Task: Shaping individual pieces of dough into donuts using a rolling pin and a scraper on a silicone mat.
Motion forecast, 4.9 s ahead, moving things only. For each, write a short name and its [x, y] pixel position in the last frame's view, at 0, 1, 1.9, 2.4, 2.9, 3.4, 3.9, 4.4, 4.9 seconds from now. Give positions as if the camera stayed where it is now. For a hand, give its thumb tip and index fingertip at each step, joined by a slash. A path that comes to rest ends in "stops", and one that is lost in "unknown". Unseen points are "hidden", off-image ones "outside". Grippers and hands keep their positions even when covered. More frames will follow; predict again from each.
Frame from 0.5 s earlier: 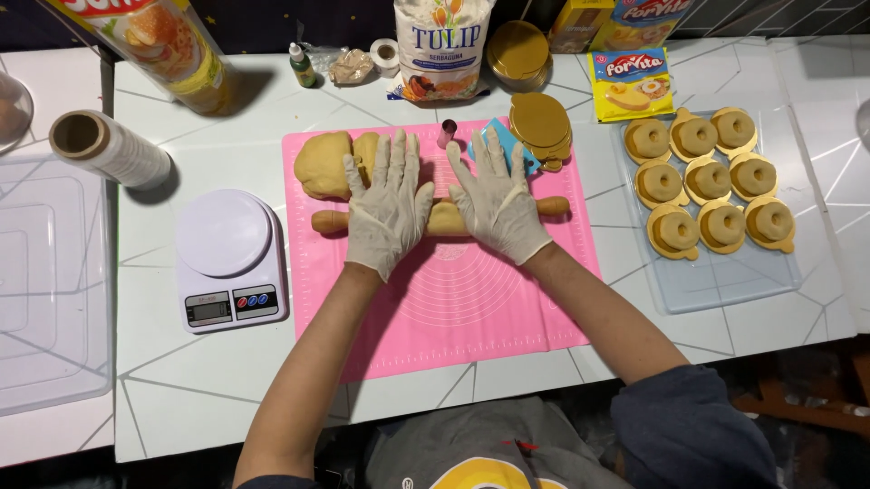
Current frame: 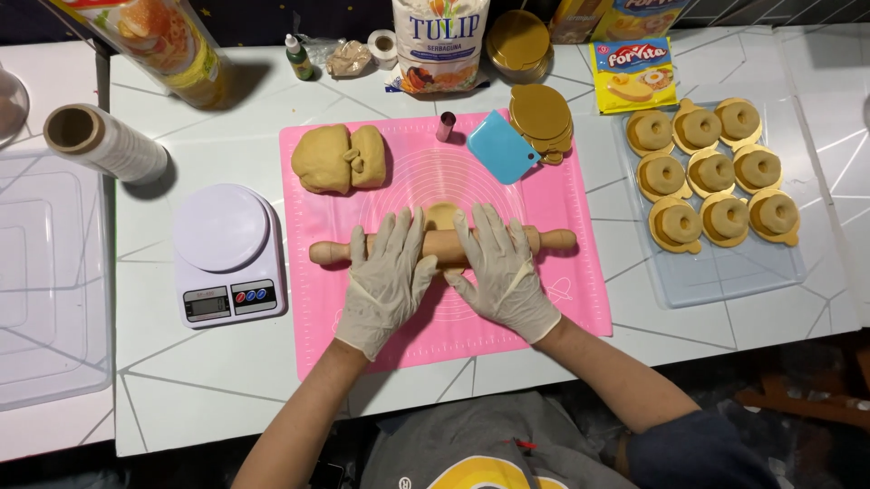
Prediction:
wooden rolling pin: [443, 247] [444, 257] [447, 278] [438, 208] [444, 268] [436, 226] [446, 270] [443, 238] [512, 159]
flattened oval piece of dough: [444, 238] [444, 238] [444, 238] [440, 209] [445, 233] [441, 229] [444, 234] stops
left hand: [433, 260]/[423, 214] [437, 271]/[418, 224] [449, 327]/[422, 281] [432, 174]/[411, 124] [448, 300]/[423, 250] [435, 214]/[429, 181] [439, 290]/[442, 252] [447, 277]/[443, 252] [443, 274]/[444, 257]
right hand: [443, 277]/[456, 217] [463, 273]/[464, 229] [462, 328]/[477, 276] [430, 188]/[447, 127] [453, 313]/[458, 257] [437, 213]/[437, 176] [465, 291]/[458, 255] [460, 255]/[471, 239] [543, 189]/[540, 178]

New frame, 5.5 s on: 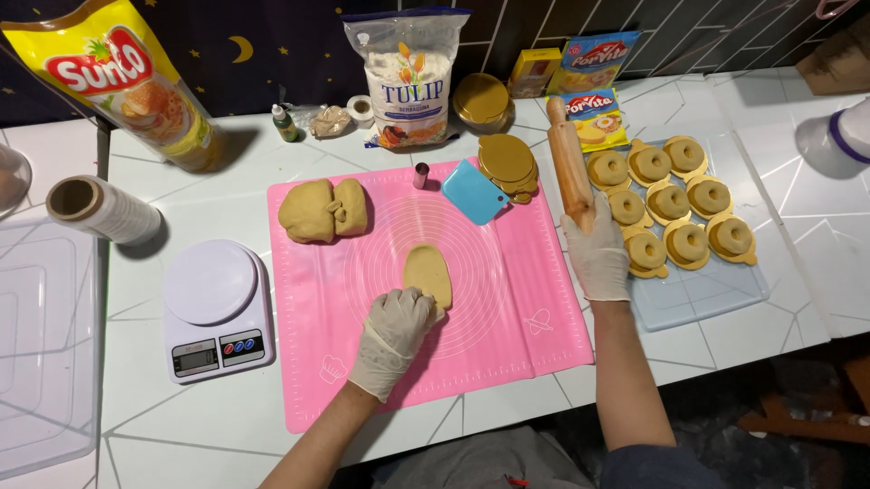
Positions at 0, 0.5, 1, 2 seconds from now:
wooden rolling pin: [575, 183] [566, 185] [556, 200] [556, 200]
left hand: [434, 317]/[427, 302] [428, 269]/[403, 235] [410, 248]/[406, 239] [427, 264]/[426, 268]
right hand: [564, 213]/[596, 194] [543, 216]/[578, 185] [429, 251]/[424, 259] [433, 235]/[432, 243]

